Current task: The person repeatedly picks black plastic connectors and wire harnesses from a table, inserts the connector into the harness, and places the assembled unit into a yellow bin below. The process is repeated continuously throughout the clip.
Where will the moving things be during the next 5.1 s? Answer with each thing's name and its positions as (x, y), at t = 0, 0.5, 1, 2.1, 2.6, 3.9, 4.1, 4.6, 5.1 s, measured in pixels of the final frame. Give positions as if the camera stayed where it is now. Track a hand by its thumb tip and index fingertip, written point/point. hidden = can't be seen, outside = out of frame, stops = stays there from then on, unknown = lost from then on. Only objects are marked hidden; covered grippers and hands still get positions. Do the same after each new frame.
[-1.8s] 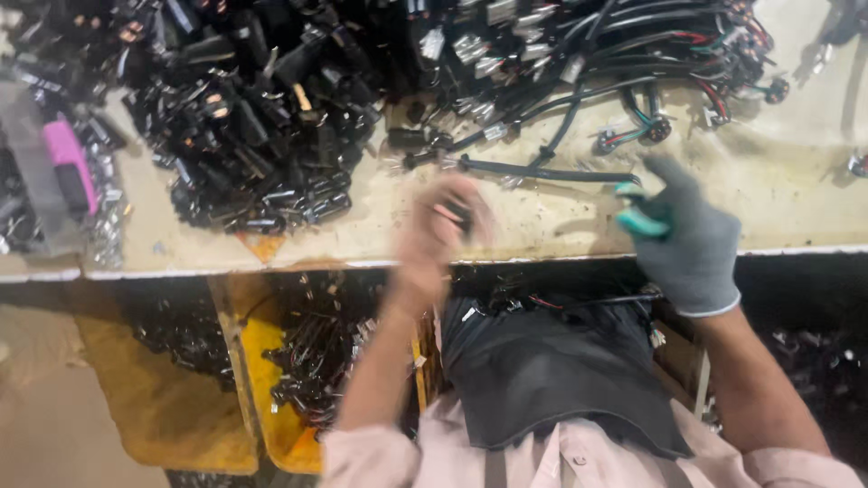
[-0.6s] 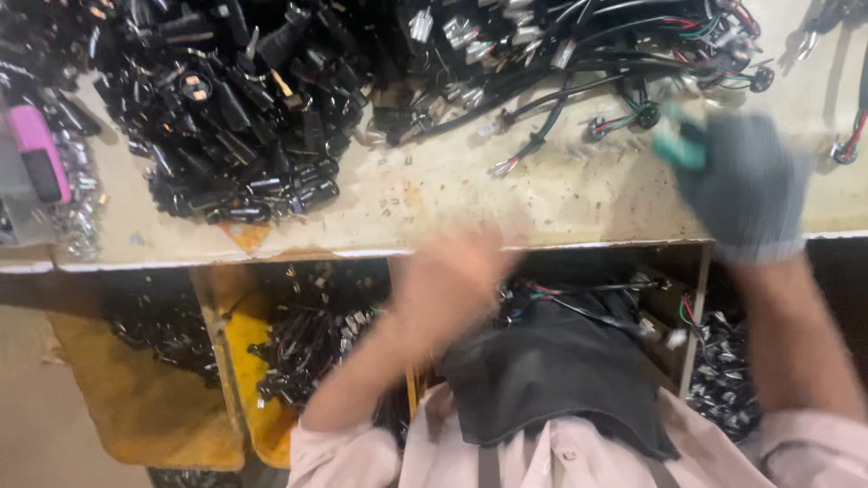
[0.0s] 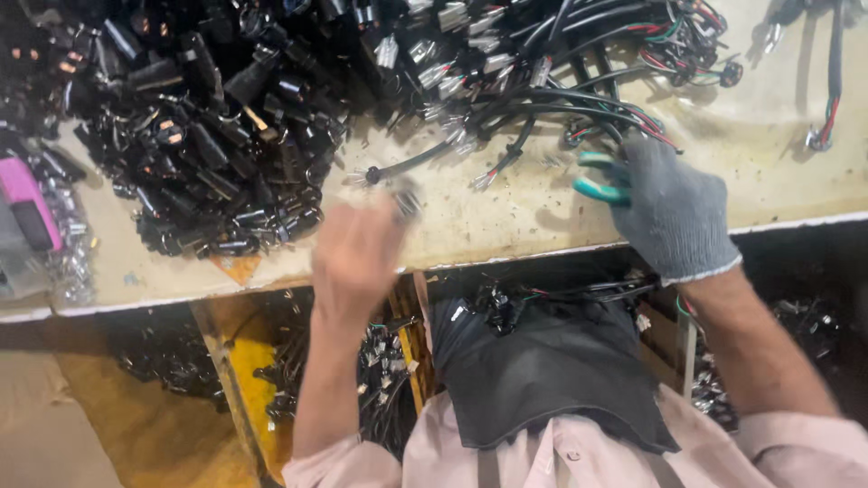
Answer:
teal-handled pliers: (605, 178) (626, 174) (550, 364) (582, 113) (583, 213) (751, 297) (693, 211) (606, 198) (571, 211)
black wire harness: (605, 84) (607, 78) (537, 201) hidden hidden hidden hidden hidden hidden
black wire harness: hidden hidden hidden hidden (497, 191) (464, 262) (486, 259) hidden hidden
black wire harness: hidden hidden hidden hidden hidden hidden hidden (593, 117) (580, 129)
black plastic connector: (406, 202) (457, 249) (508, 297) hidden hidden hidden hidden hidden hidden
black plastic connector: hidden hidden hidden hidden hidden hidden hidden (396, 93) (418, 177)
left hand: (404, 215)/(388, 196) (581, 451)/(644, 386) (525, 289)/(533, 269) (565, 353)/(580, 322) (450, 95)/(445, 64) (537, 302)/(536, 276) (553, 320)/(548, 274) (386, 128)/(405, 86) (432, 184)/(413, 157)
right hand: (607, 180)/(627, 167) (615, 180)/(640, 155) (543, 331)/(535, 318) (554, 128)/(559, 97) (588, 212)/(603, 186) (639, 303)/(640, 290) (620, 224)/(625, 222) (628, 181)/(626, 163) (581, 209)/(595, 185)

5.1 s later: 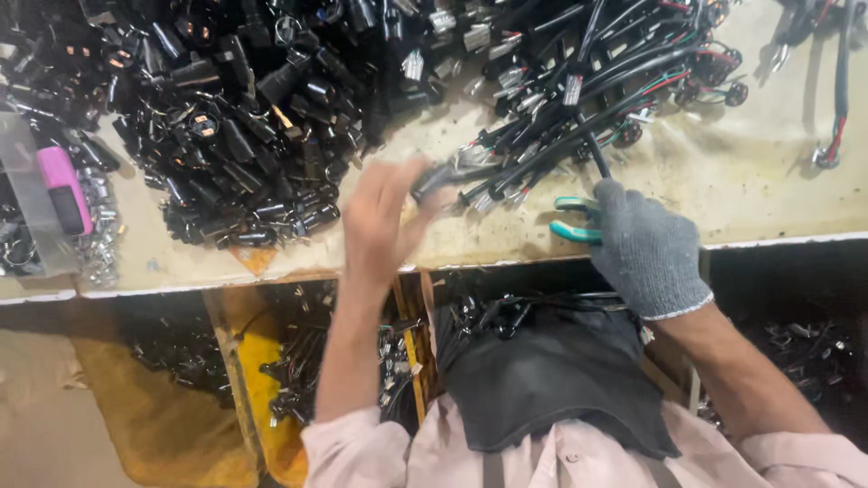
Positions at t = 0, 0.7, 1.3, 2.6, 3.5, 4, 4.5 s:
teal-handled pliers: (580, 221) (619, 291) (587, 154) (668, 172) (600, 121) (583, 227) (590, 343)
black wire harness: (591, 142) (574, 204) (578, 287) hidden hidden hidden hidden
black wire harness: hidden hidden hidden (540, 135) (652, 350) hidden hidden
black wire harness: hidden hidden hidden hidden hidden (574, 185) (561, 215)
black plastic connector: (433, 180) (530, 295) hidden hidden hidden hidden hidden
left hand: (446, 188)/(429, 161) (550, 307)/(544, 271) (576, 373)/(601, 290) (541, 292)/(553, 271) (518, 317)/(533, 282) (384, 129)/(360, 106) (548, 308)/(552, 269)
right hand: (590, 220)/(605, 197) (582, 302)/(589, 296) (562, 151)/(572, 131) (615, 208)/(616, 201) (619, 129)/(619, 96) (601, 236)/(609, 223) (570, 308)/(573, 291)

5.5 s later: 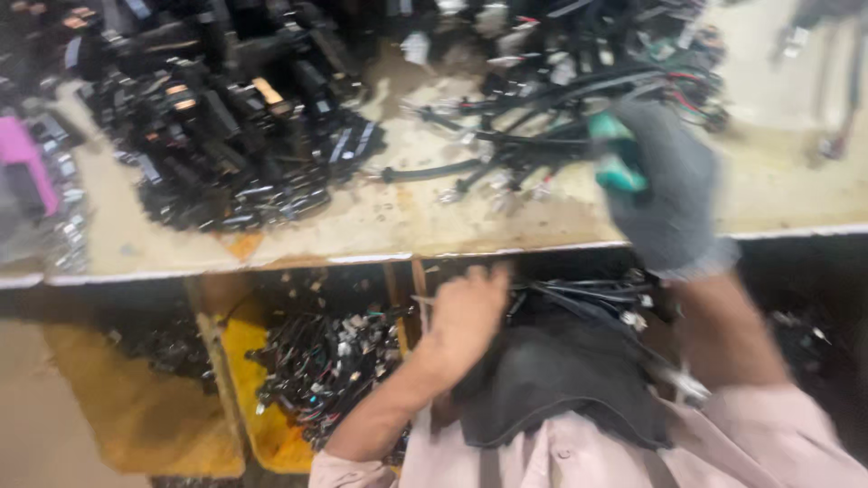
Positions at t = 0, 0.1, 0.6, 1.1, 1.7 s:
teal-handled pliers: (617, 153) (599, 171) (687, 163) (656, 252) (574, 330)
black wire harness: (610, 325) (568, 301) hidden hidden hidden
black wire harness: hidden hidden (557, 150) (571, 160) (538, 186)
black plastic connector: hidden hidden (467, 229) (504, 287) (514, 289)
left hand: (512, 305)/(516, 272) (472, 282)/(469, 255) (453, 239)/(472, 204) (520, 294)/(524, 269) (531, 292)/(536, 270)
right hand: (582, 150)/(591, 119) (608, 183)/(616, 142) (604, 205)/(617, 204) (559, 285)/(555, 275) (550, 320)/(547, 295)

